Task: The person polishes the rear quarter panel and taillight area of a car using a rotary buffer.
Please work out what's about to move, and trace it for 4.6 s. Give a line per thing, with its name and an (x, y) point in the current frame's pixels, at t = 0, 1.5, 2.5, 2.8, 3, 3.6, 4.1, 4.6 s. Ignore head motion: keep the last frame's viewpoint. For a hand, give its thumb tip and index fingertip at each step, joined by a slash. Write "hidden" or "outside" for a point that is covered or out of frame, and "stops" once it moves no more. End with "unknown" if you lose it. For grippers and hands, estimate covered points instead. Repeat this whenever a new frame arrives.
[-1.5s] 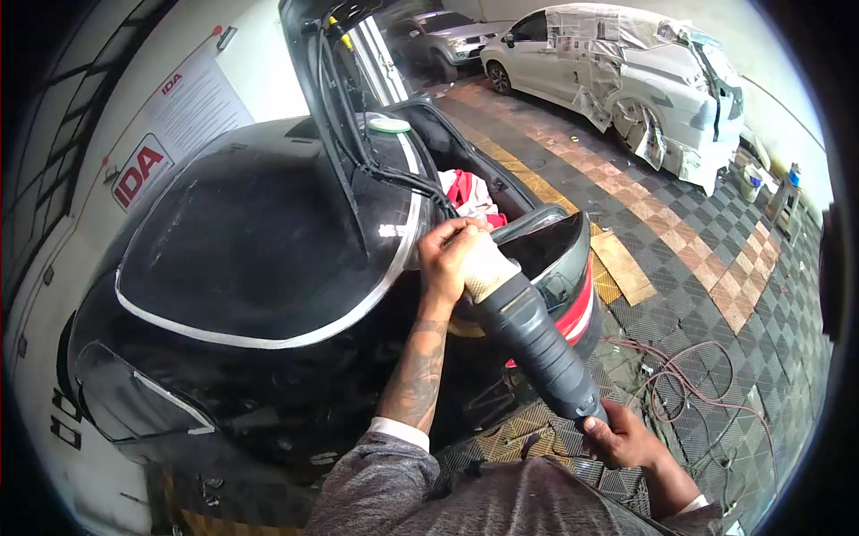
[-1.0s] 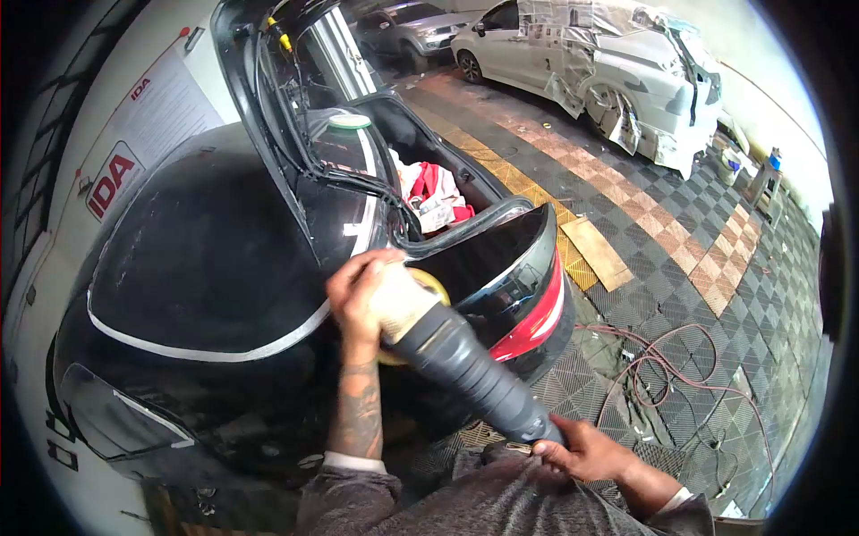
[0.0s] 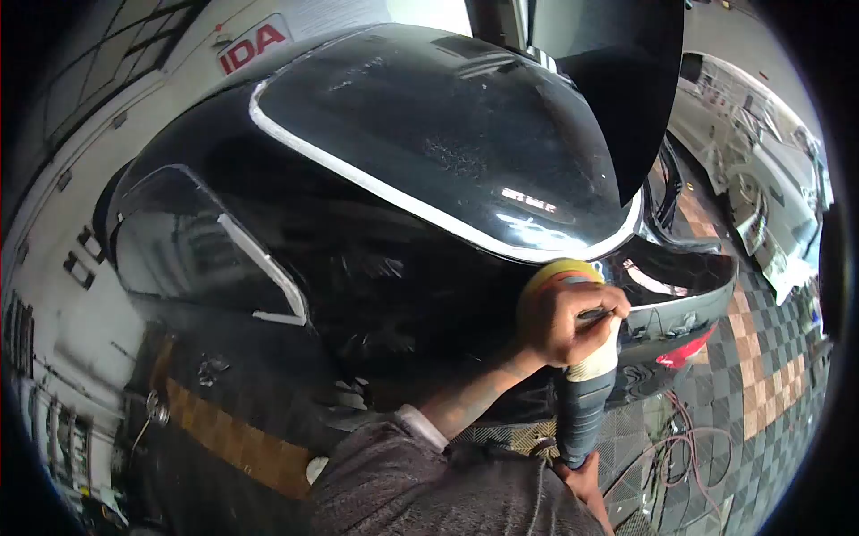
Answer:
rotary buffer with yellow pad: (585, 368) (434, 403) (571, 416) (491, 419) (487, 420) (622, 407) (531, 411) (651, 384)
left hand: (609, 322)/(619, 314) (413, 387)/(434, 371) (613, 405)/(626, 396) (515, 419)/(536, 406) (504, 421)/(524, 406) (669, 391)/(678, 385) (564, 402)/(582, 388) (698, 357)/(702, 352)
right hand: (558, 460)/(563, 450) (463, 471)/(477, 457) (517, 474)/(526, 460) (476, 476)/(492, 461) (481, 479)/(497, 462) (552, 473)/(556, 465) (517, 476)/(528, 464) (579, 464)/(581, 464)

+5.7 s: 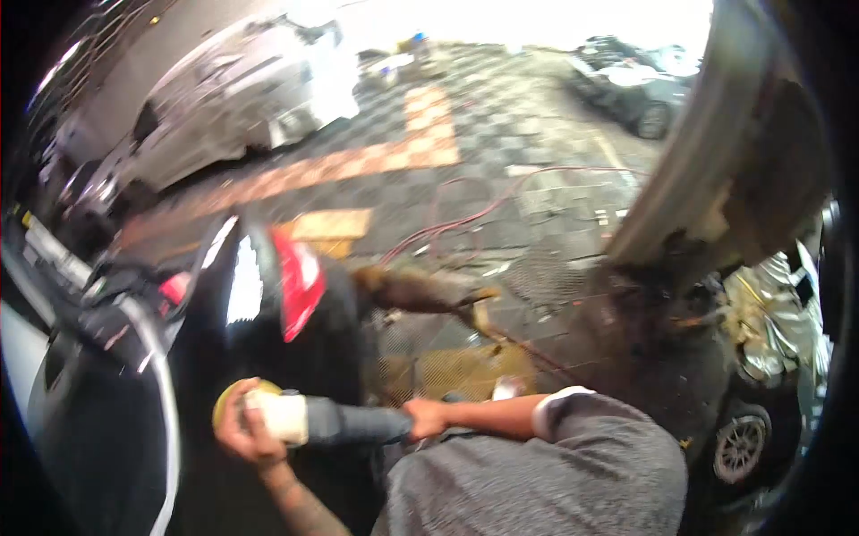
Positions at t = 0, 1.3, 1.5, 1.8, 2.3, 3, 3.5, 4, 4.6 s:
rotary buffer with yellow pad: (306, 419) (312, 443) (319, 390) (314, 431) (310, 455) (299, 400) (297, 359) (293, 342) (302, 273)
left hand: (251, 401)/(253, 382) (258, 437)/(251, 415) (271, 366)/(269, 350) (263, 419)/(259, 400) (255, 454)/(244, 426) (242, 387)/(235, 363) (243, 328)/(242, 313) (240, 312)/(237, 295) (260, 237)/(255, 231)
right hand: (409, 444)/(410, 428) (414, 454)/(407, 440) (412, 435)/(405, 424) (413, 452)/(408, 439) (412, 455)/(404, 442) (404, 399)/(397, 389) (400, 384)/(395, 375) (392, 371)/(386, 360) (393, 292)/(386, 290)

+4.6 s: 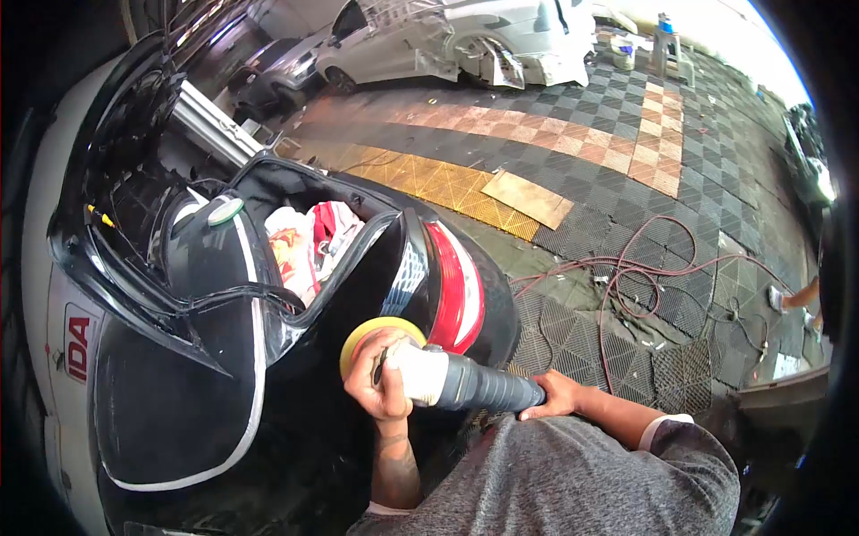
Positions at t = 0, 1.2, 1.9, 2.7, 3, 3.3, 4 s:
rotary buffer with yellow pad: (438, 378) (459, 328) (454, 323) (430, 387) (453, 341) (420, 399) (420, 394)
left hand: (390, 363)/(393, 332) (419, 288)/(422, 269) (420, 286)/(423, 266) (378, 372)/(382, 348) (413, 313)/(421, 292) (372, 389)/(375, 362) (371, 383)/(371, 353)
right hand: (523, 423)/(523, 397) (536, 375)/(532, 373) (531, 389)/(532, 373) (512, 429)/(512, 413) (519, 406)/(524, 396) (505, 431)/(507, 416) (511, 425)/(509, 409)

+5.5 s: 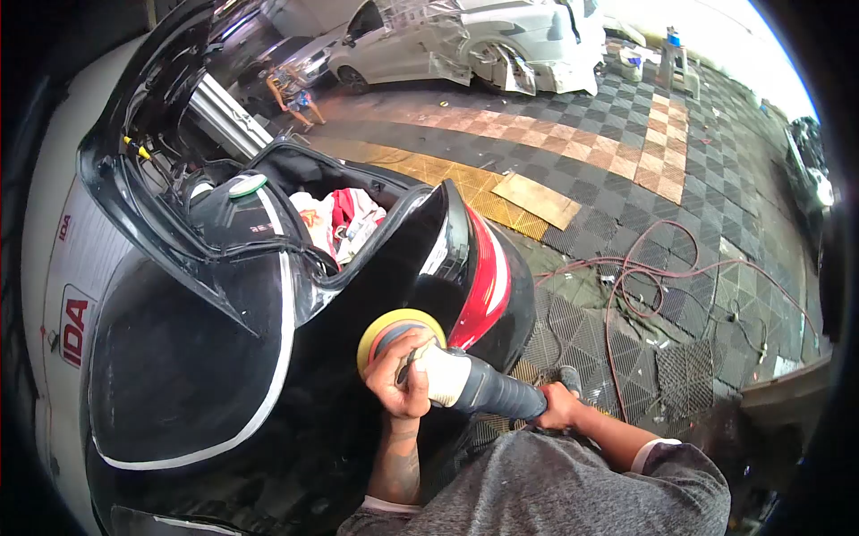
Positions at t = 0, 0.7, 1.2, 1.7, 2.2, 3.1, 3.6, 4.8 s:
rotary buffer with yellow pad: (454, 378) (475, 223) (480, 215) (481, 221) (479, 223) (424, 299) (482, 230) (454, 259)
left hand: (417, 362)/(418, 337) (388, 176)/(400, 172) (391, 173)/(402, 170) (391, 179)/(403, 174) (390, 184)/(402, 177) (324, 268)/(335, 253) (418, 167)/(429, 164) (383, 199)/(396, 193)
right hand: (528, 423)/(526, 404) (605, 288)/(577, 291) (610, 272)/(582, 277) (611, 279)/(578, 273) (609, 277)/(577, 274) (577, 335)/(551, 329) (605, 305)/(592, 312) (586, 349)/(579, 336)

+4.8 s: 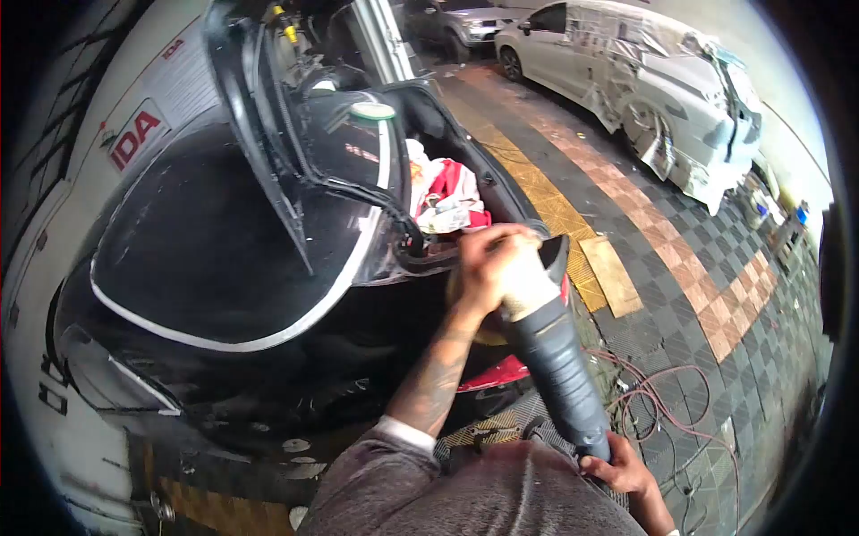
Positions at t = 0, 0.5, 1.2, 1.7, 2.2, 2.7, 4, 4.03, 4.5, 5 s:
rotary buffer with yellow pad: (540, 330) (460, 368) (507, 397) (588, 334) (598, 314) (528, 392) (595, 330) (595, 331) (597, 306) (601, 299)
left hand: (518, 239)/(530, 237) (388, 293)/(405, 275) (511, 372)/(517, 348) (611, 282)/(613, 270) (624, 257)/(623, 248) (549, 364)/(553, 346) (624, 284)/(621, 272) (624, 284)/(621, 273) (626, 254)/(620, 248) (625, 243)/(619, 238)
right hand: (581, 466)/(582, 448) (538, 476)/(535, 445) (542, 454)/(547, 436) (582, 425)/(585, 412) (602, 407)/(602, 396) (549, 446)/(552, 431) (606, 397)/(601, 389) (607, 398)/(602, 389) (604, 385)/(602, 384) (604, 383)/(597, 376)

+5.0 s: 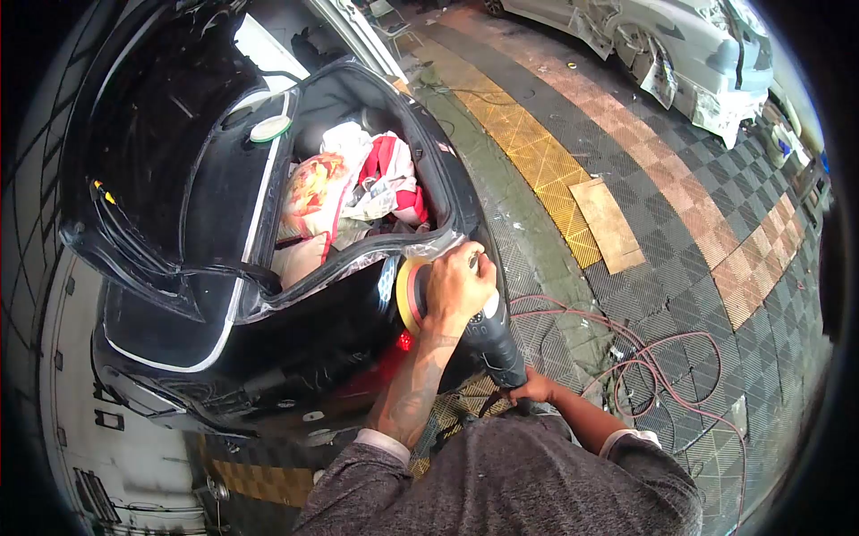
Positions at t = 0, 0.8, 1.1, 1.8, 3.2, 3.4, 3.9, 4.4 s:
rotary buffer with yellow pad: (479, 314) (474, 334) (475, 332) (463, 366) (481, 348) (485, 336) (478, 332) (476, 306)
left hand: (485, 255)/(480, 247) (476, 287)/(471, 275) (471, 294)/(465, 283) (449, 349)/(446, 331) (467, 313)/(463, 301) (472, 298)/(469, 286) (474, 291)/(469, 278) (484, 249)/(479, 241)
right hand: (506, 398)/(502, 388) (513, 406)/(504, 384) (520, 398)/(513, 383) (514, 414)/(512, 400) (539, 403)/(536, 392) (536, 399)/(533, 384) (527, 397)/(519, 381) (510, 386)/(502, 377)

